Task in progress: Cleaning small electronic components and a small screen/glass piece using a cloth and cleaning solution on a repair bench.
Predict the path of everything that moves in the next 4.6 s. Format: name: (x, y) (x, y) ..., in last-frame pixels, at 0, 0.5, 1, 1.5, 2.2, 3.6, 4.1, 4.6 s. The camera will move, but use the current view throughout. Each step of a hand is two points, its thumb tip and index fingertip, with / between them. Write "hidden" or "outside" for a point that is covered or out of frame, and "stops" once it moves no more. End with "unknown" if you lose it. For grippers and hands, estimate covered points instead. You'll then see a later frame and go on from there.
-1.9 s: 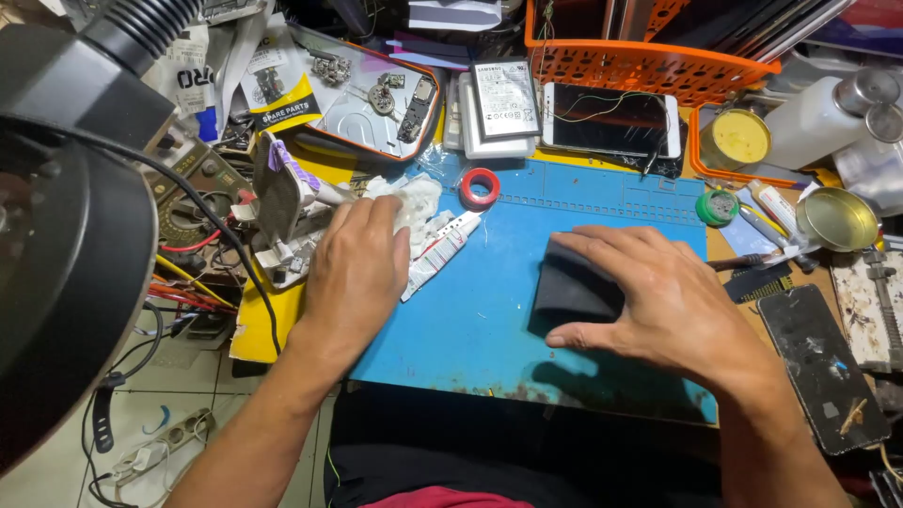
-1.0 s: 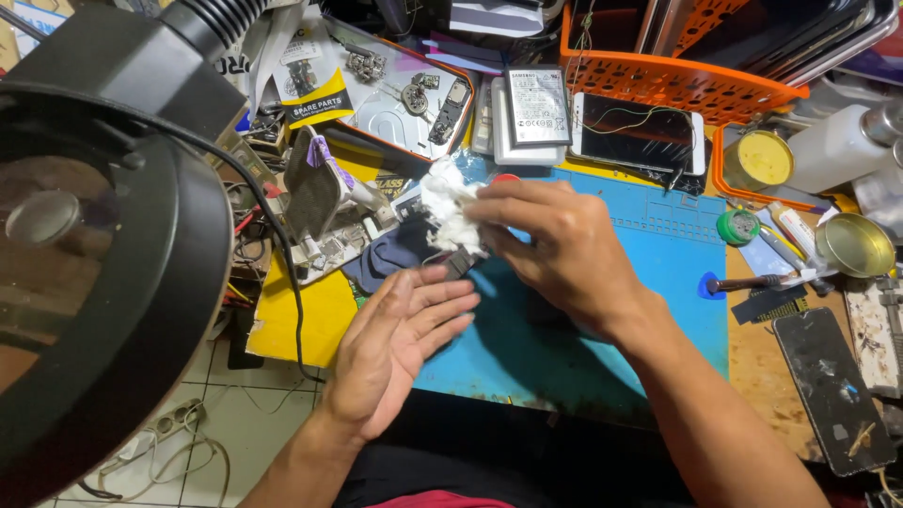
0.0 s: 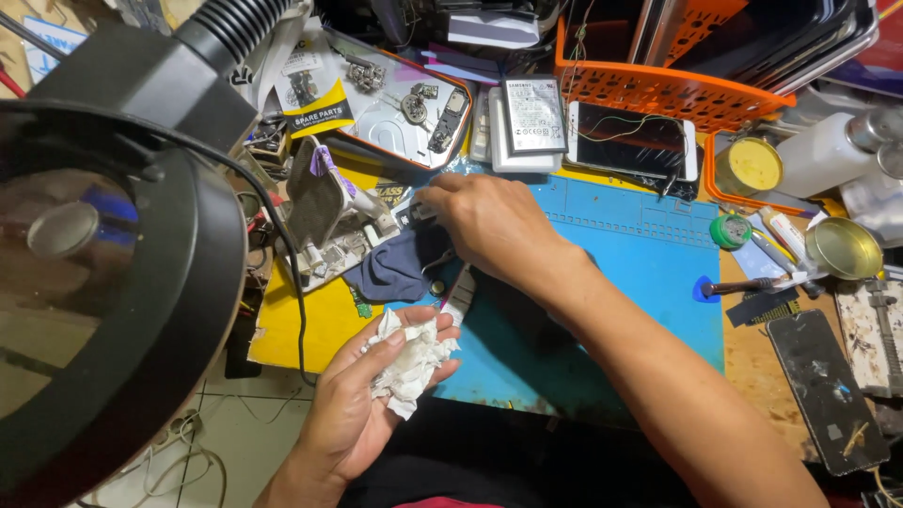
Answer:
dark blue cloth: (398, 264) (398, 264) (398, 264) (398, 264) (409, 249) outside hidden hidden
black packet with barcode label: (409, 212) (439, 135) (426, 117) stops
white card with blue lettering: hidden (425, 199) (412, 206) (437, 99) (453, 92) stops
right hand: (457, 210)/(423, 195) (450, 109)/(453, 114) (432, 209)/(437, 197) (446, 92)/(463, 102) (442, 202)/(448, 198) outside outside (830, 277)/(821, 245)

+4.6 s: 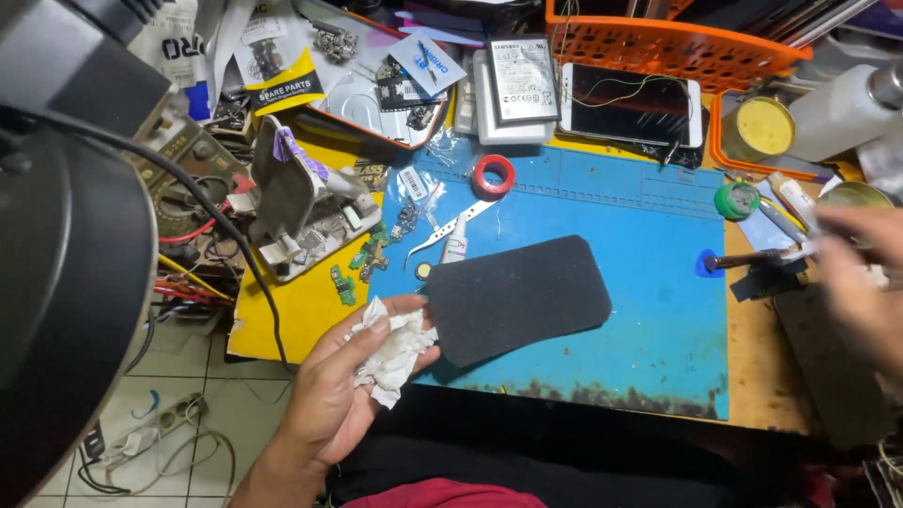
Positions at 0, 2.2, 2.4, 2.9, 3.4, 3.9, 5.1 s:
crumpled white tissue: (392, 350) (384, 320) (394, 337) (375, 338) (370, 330) (420, 315) (437, 299)
black foam pad: (516, 299) (516, 299) (516, 299) (496, 308) (536, 238) (552, 212) (598, 201)
glue tube: (456, 244) outside outside stops
left hand: (389, 323)/(416, 303) (379, 298)/(398, 289) (391, 305)/(413, 288) (372, 314)/(403, 296) (363, 307)/(395, 287) (416, 288)/(445, 269) (438, 272)/(467, 259)
right hand: (824, 240)/(815, 206) outside (877, 255)/(897, 225) (499, 303)/(482, 260) (517, 260)/(475, 233) (586, 227)/(541, 186) (632, 213)/(578, 180)

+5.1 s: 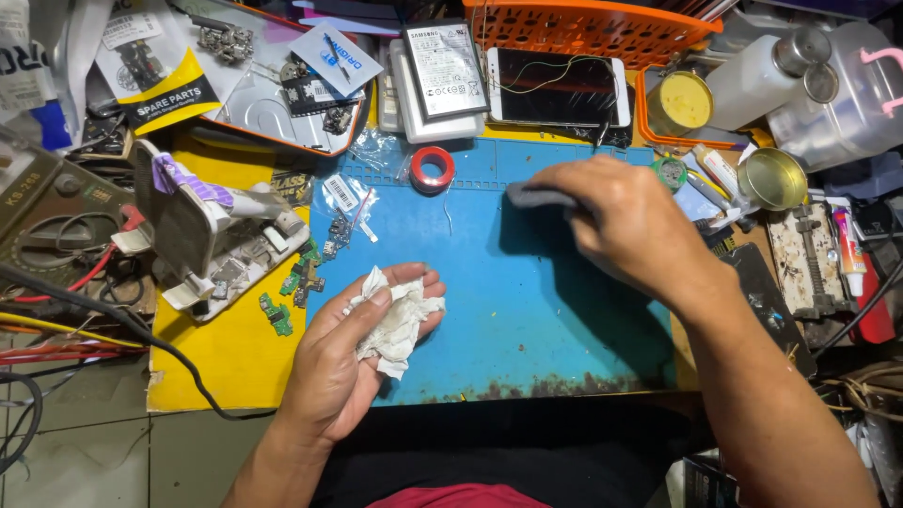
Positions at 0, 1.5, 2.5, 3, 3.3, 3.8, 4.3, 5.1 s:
crumpled white tissue: (392, 322) (395, 323) (399, 319) (416, 317) (414, 310) (407, 298) (368, 291) (329, 286)
black foam pad: (550, 199) (555, 204) (570, 178) (585, 171) (509, 269) (540, 280) (458, 357) (428, 293)
left hand: (390, 295)/(420, 273) (393, 295)/(423, 273) (384, 289)/(416, 258) (401, 288)/(433, 261) (395, 280)/(430, 254) (386, 269)/(420, 240) (341, 264)/(379, 231) (292, 262)/(331, 216)
right hand: (584, 210)/(528, 180) (510, 222)/(522, 178) (531, 187)/(553, 137) (598, 190)/(594, 161) (543, 284)/(522, 255) (571, 297)/(560, 269) (480, 351)/(464, 339) (435, 321)/(454, 314)

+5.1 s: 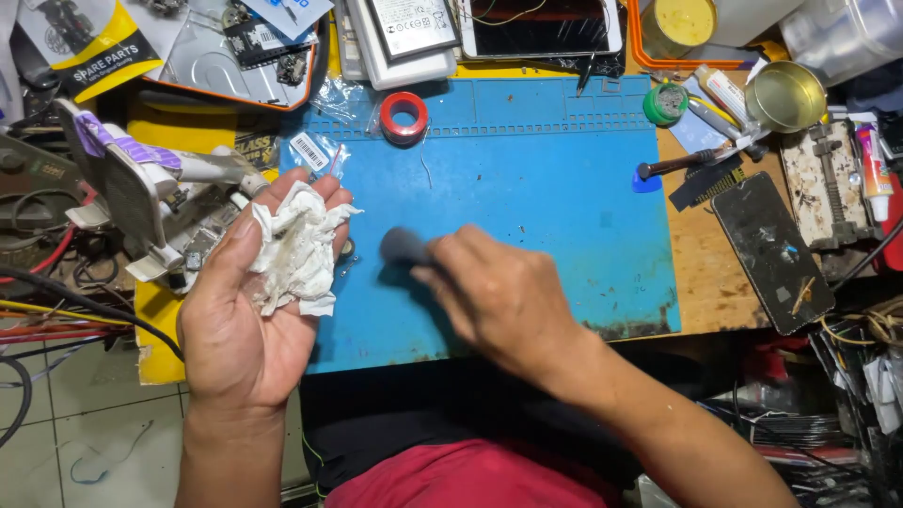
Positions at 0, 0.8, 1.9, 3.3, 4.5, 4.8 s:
crumpled white tissue: (299, 248) (278, 252) (367, 256) (439, 264) (453, 259) (464, 262)
black foam pad: (406, 250) (370, 225) (504, 233) (628, 134) (660, 195) (660, 195)
small round speaker part: (346, 247) (328, 187) stops
left hand: (252, 224)/(296, 175) (223, 228)/(271, 176) (335, 225)/(376, 195) (416, 231)/(454, 206) (431, 227)/(464, 201) (453, 228)/(483, 202)
right hand: (415, 278)/(435, 270) (361, 223)/(376, 217) (536, 242)/(524, 240) (643, 160)/(640, 122) (549, 213)/(562, 216) (478, 259)/(497, 258)

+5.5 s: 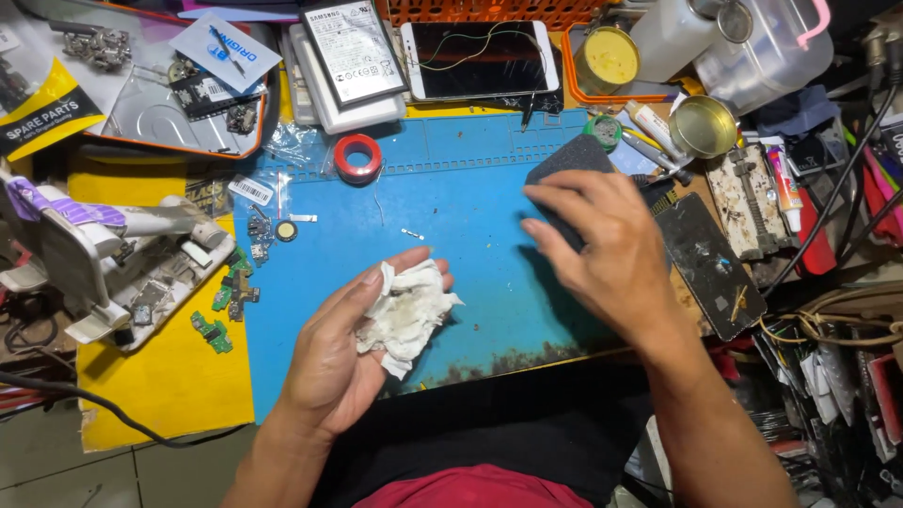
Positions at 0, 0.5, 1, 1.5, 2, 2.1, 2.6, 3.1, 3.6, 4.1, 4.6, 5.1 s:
crumpled white tissue: (408, 315) (398, 303) (413, 303) (418, 293) (369, 299) (368, 300) (346, 288) (330, 285) (336, 286) (439, 261) stops
black foam pad: (576, 176) (576, 176) (576, 176) (576, 176) (576, 176) (576, 176) (576, 176) (576, 176) (576, 176) (576, 176) (625, 252) (636, 277)
left hand: (381, 276)/(427, 255) (349, 268)/(388, 241) (380, 273)/(399, 248) (379, 276)/(379, 226) (338, 272)/(319, 214) (340, 271)/(328, 215) (310, 255)/(314, 208) (350, 315)/(352, 281) (358, 303)/(361, 287) (457, 262)/(444, 222) (560, 173)/(547, 156) (593, 224)/(575, 214)
right hand: (520, 231)/(521, 198) (512, 277)/(485, 248) (675, 196)/(663, 182) (613, 169)/(636, 156) (581, 183)/(585, 168) (486, 237)/(482, 216) (398, 232)/(399, 232) (403, 314)/(392, 304) (420, 312)/(406, 307) (644, 155)/(640, 141) (665, 187)/(644, 177) (631, 177)/(648, 164)

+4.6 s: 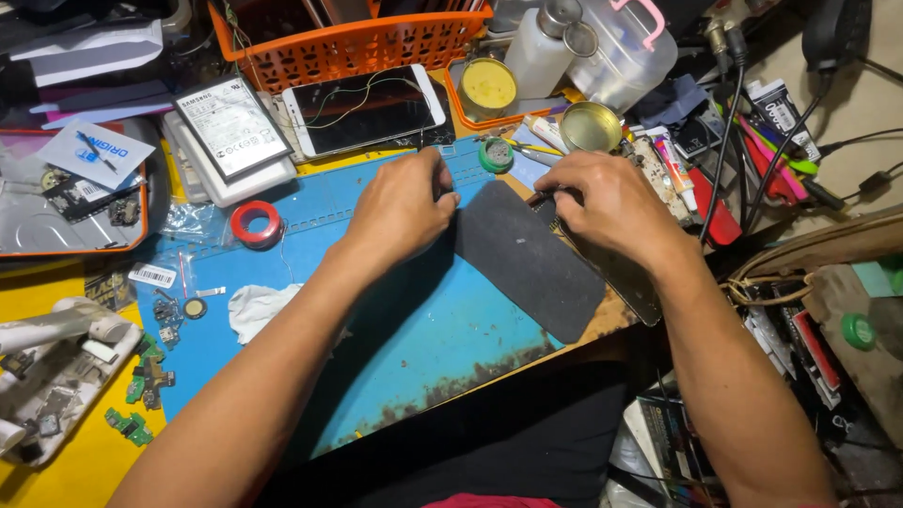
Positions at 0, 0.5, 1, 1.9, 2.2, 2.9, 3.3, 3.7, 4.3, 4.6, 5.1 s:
black foam pad: (529, 260) (537, 282) (424, 68) (418, 86) stops
translucent bluish sheet: (529, 171) (529, 171) (529, 171) (529, 171) (529, 171) (538, 167) (505, 159) (455, 187) (318, 336) (289, 359) (328, 355)
small green spool: (495, 154) (495, 154) (495, 154) (508, 159) (493, 154) (461, 145) stops
yellow-handled tool: (539, 151) (539, 151) (539, 151) (539, 151) (539, 151) (539, 151) (539, 151) (500, 136) hidden hidden hidden
left hand: (454, 197)/(441, 183) (487, 240)/(470, 234) (370, 68)/(352, 67) (505, 175)/(495, 134) (468, 159)/(468, 125) (505, 159)/(503, 156) (496, 157)/(465, 147) (431, 197)/(414, 218) (303, 378)/(280, 412) (275, 401)/(254, 437) (305, 382)/(278, 374)
right hand: (554, 191)/(536, 185) (531, 186)/(546, 170) (522, 188)/(552, 175) (545, 194)/(556, 170) (523, 181)/(522, 152) (540, 203)/(541, 185) (553, 191)/(551, 183) (529, 156)/(521, 144) (489, 136)/(494, 132) (519, 130)/(514, 136) (511, 122)/(504, 125)

